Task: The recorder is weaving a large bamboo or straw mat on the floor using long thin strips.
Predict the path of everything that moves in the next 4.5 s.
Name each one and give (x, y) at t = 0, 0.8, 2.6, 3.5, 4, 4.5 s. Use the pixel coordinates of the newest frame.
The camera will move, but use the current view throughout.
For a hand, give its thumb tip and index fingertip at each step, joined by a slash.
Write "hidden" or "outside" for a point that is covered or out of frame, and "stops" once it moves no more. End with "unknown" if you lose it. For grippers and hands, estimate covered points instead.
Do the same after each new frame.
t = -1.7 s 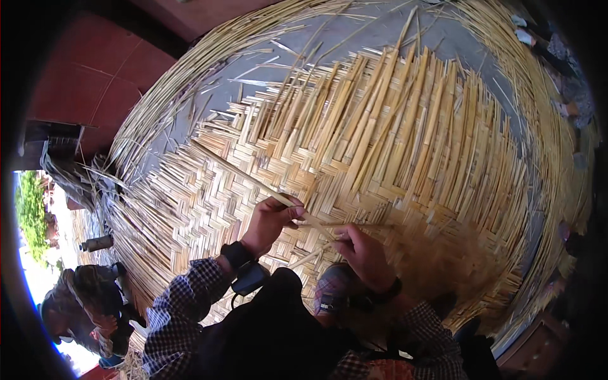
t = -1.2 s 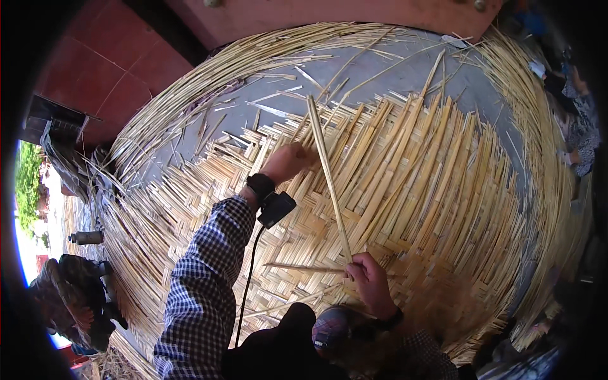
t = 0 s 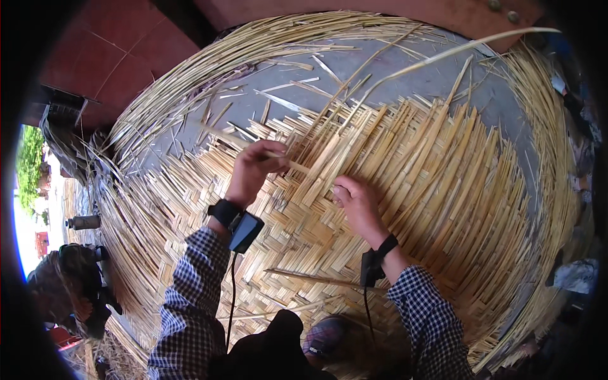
flat bamboo strip: (304, 170) (283, 181) hidden hidden hidden hidden
short thin bamboo offcut: hidden hidden hidden (464, 343) (344, 272) (183, 264)
left hand: (284, 161)/(286, 151) (288, 151)/(283, 148) (290, 197)/(298, 187) (300, 260)/(315, 247) (353, 281)/(366, 277) (156, 267)/(163, 257)
right hand: (340, 187)/(337, 185) (295, 188)/(295, 175) (323, 258)/(326, 243) (458, 347)/(457, 349) (375, 332)/(394, 307) (485, 328)/(485, 318)

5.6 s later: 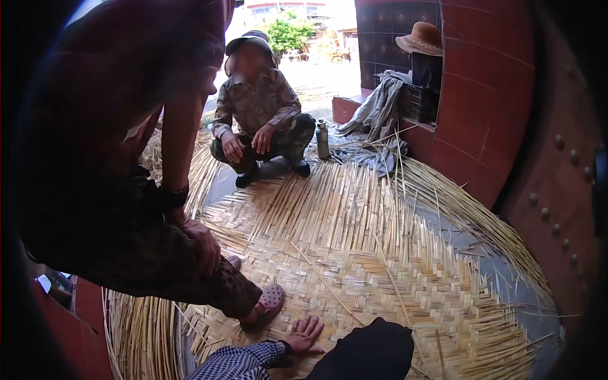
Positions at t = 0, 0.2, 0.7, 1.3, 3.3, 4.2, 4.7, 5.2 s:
left hand: (321, 351)/(320, 325) (323, 350)/(322, 324) (328, 320)/(329, 304) (422, 328)/(431, 313) unknown

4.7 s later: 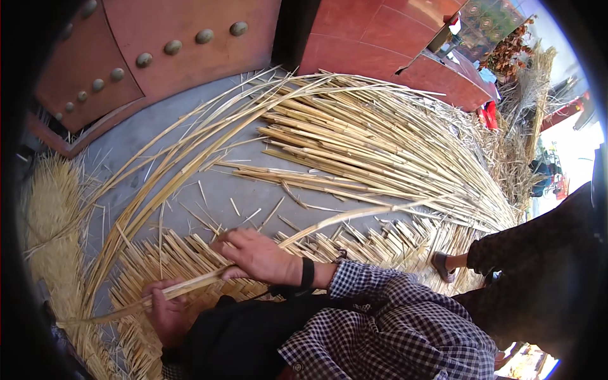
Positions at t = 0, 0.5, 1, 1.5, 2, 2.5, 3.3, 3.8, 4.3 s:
long split bamboo strip: (290, 240) (125, 344) outside outside outside outside outside outside outside
right hand: (235, 282)/(228, 253) (331, 232)/(317, 224) (80, 288)/(83, 277) unknown

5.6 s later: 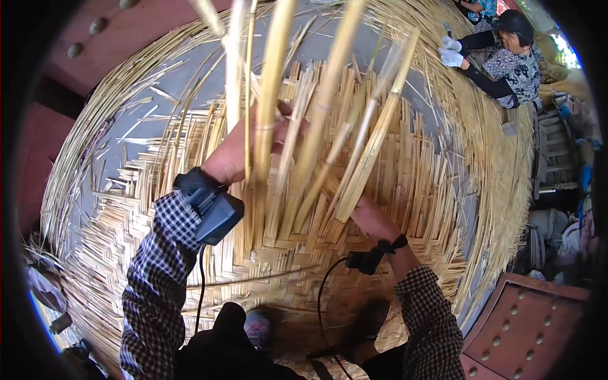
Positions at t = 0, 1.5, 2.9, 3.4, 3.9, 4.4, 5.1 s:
long split bamboo strip: (333, 185) (275, 213) (220, 237) (253, 202) (230, 195) (207, 204) (209, 204)
left hand: (296, 124)/(297, 119) (203, 198)/(207, 195) (225, 173)/(223, 172) (230, 162)/(228, 166) (212, 196)/(216, 174) (182, 201)/(179, 189) (185, 201)/(183, 191)
right hand: (341, 207)/(337, 202) (389, 237)/(389, 230) (234, 236)/(237, 226) (245, 221)/(255, 226) (237, 208)/(241, 208) (230, 185)/(236, 179) (227, 191)/(231, 191)

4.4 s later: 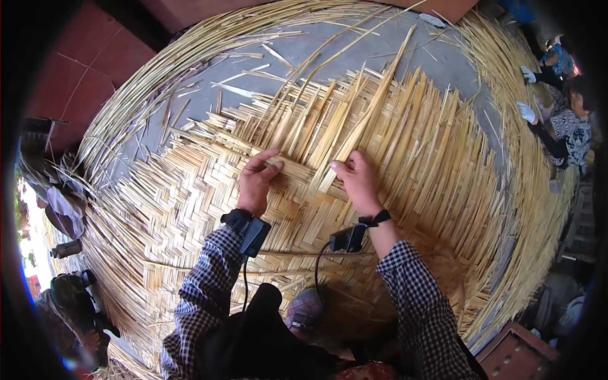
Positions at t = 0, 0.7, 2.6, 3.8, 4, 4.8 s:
long split bamboo strip: (306, 175) (305, 175) (275, 161) (280, 167) stops
left hand: (279, 164)/(278, 151) (280, 165)/(279, 154) (255, 155)/(257, 142) (213, 156)/(220, 143) (210, 154)/(220, 142) (204, 154)/(216, 142)
right hand: (336, 164)/(342, 159) (328, 168)/(332, 169) (291, 169)/(295, 167) (293, 185)/(298, 156) (293, 186)/(297, 158) (293, 185)/(294, 163)

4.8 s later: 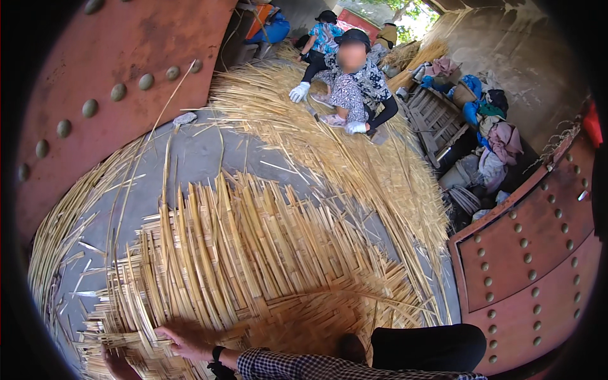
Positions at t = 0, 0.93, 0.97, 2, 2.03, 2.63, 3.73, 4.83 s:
long split bamboo strip: (154, 337) (141, 358) (142, 361) (130, 330) (132, 329) (137, 336) hidden hidden
left hand: (107, 358)/(106, 344) (108, 334)/(109, 328) (112, 327)/(112, 322) (125, 328)/(124, 320) (125, 329)/(123, 321) (112, 339)/(104, 329) (135, 300)/(128, 303) (140, 303)/(139, 306)
right hand: (171, 346)/(157, 331) (146, 357)/(142, 350) (149, 359)/(144, 353) (135, 341)/(143, 341) (135, 340)/(143, 341) (155, 325)/(148, 312) (295, 378)/(281, 363) (475, 335)/(469, 330)

